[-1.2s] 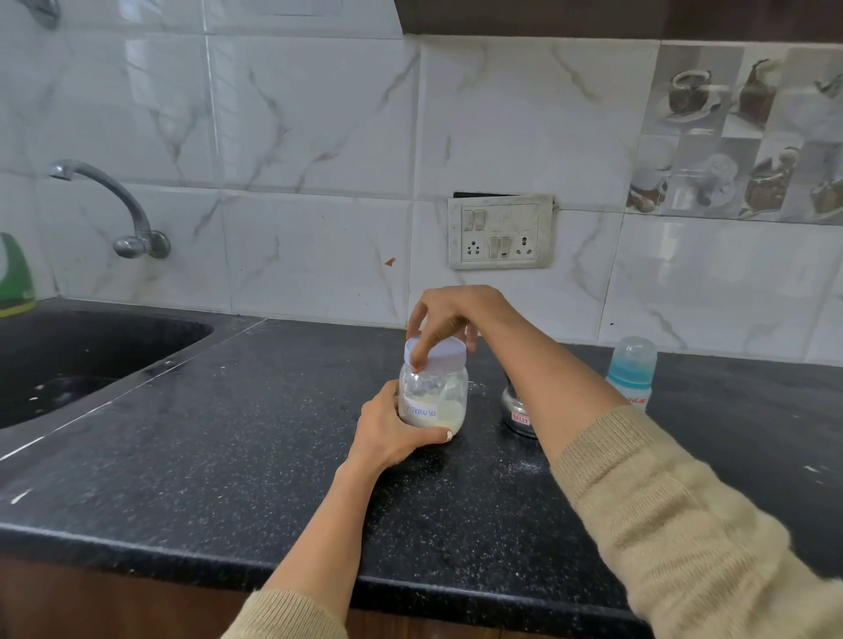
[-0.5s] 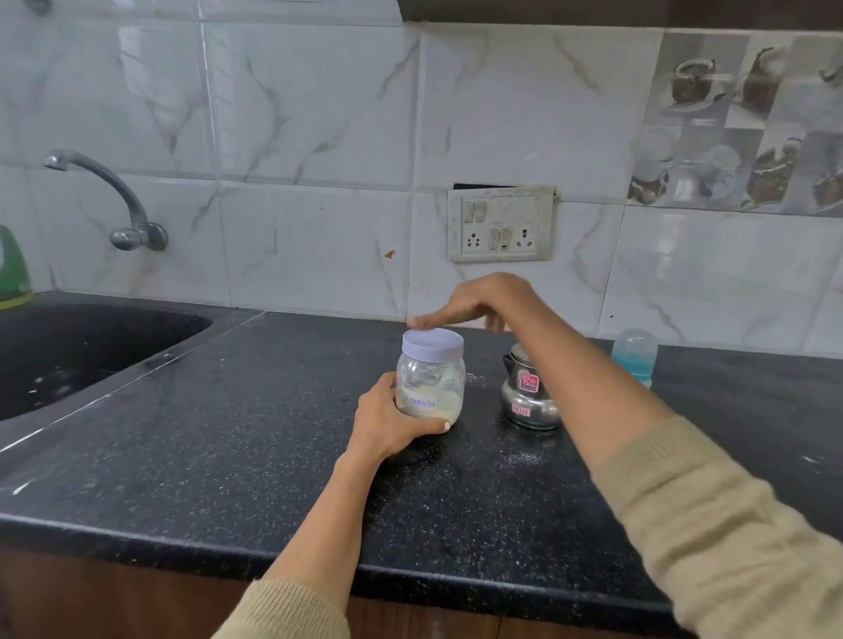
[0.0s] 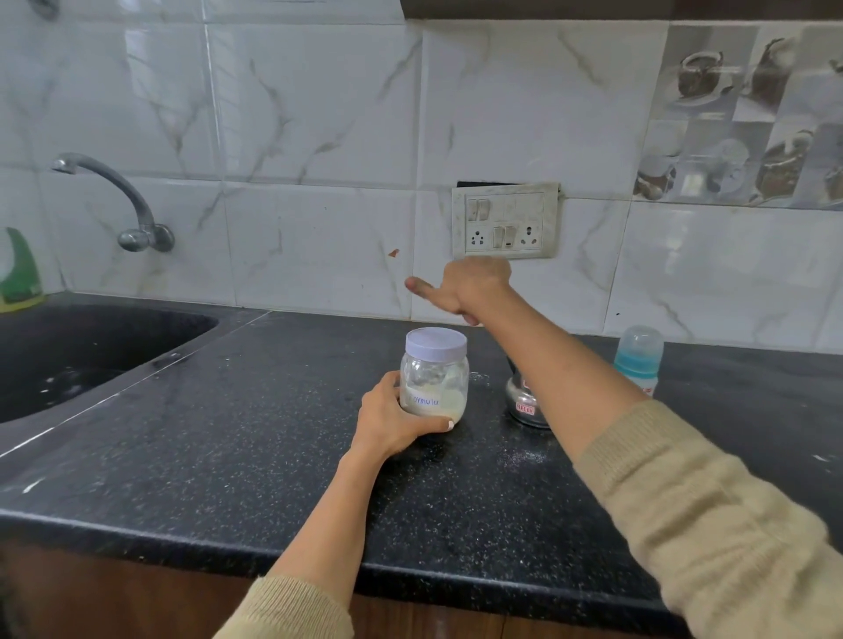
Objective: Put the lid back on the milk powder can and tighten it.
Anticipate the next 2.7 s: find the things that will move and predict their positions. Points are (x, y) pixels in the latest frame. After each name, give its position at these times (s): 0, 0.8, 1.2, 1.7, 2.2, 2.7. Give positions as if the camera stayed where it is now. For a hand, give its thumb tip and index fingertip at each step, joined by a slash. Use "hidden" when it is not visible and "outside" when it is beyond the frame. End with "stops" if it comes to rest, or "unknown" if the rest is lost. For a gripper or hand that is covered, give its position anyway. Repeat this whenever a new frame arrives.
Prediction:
left hand: (451, 423)/(413, 376) (452, 421)/(412, 376) (452, 421)/(413, 378) (442, 395)/(393, 367) (401, 395)/(408, 376) (393, 380)/(399, 364)
right hand: (402, 285)/(461, 310) (418, 359)/(444, 334) (410, 355)/(456, 332) (436, 397)/(455, 373) (446, 408)/(453, 378) (438, 393)/(445, 368)

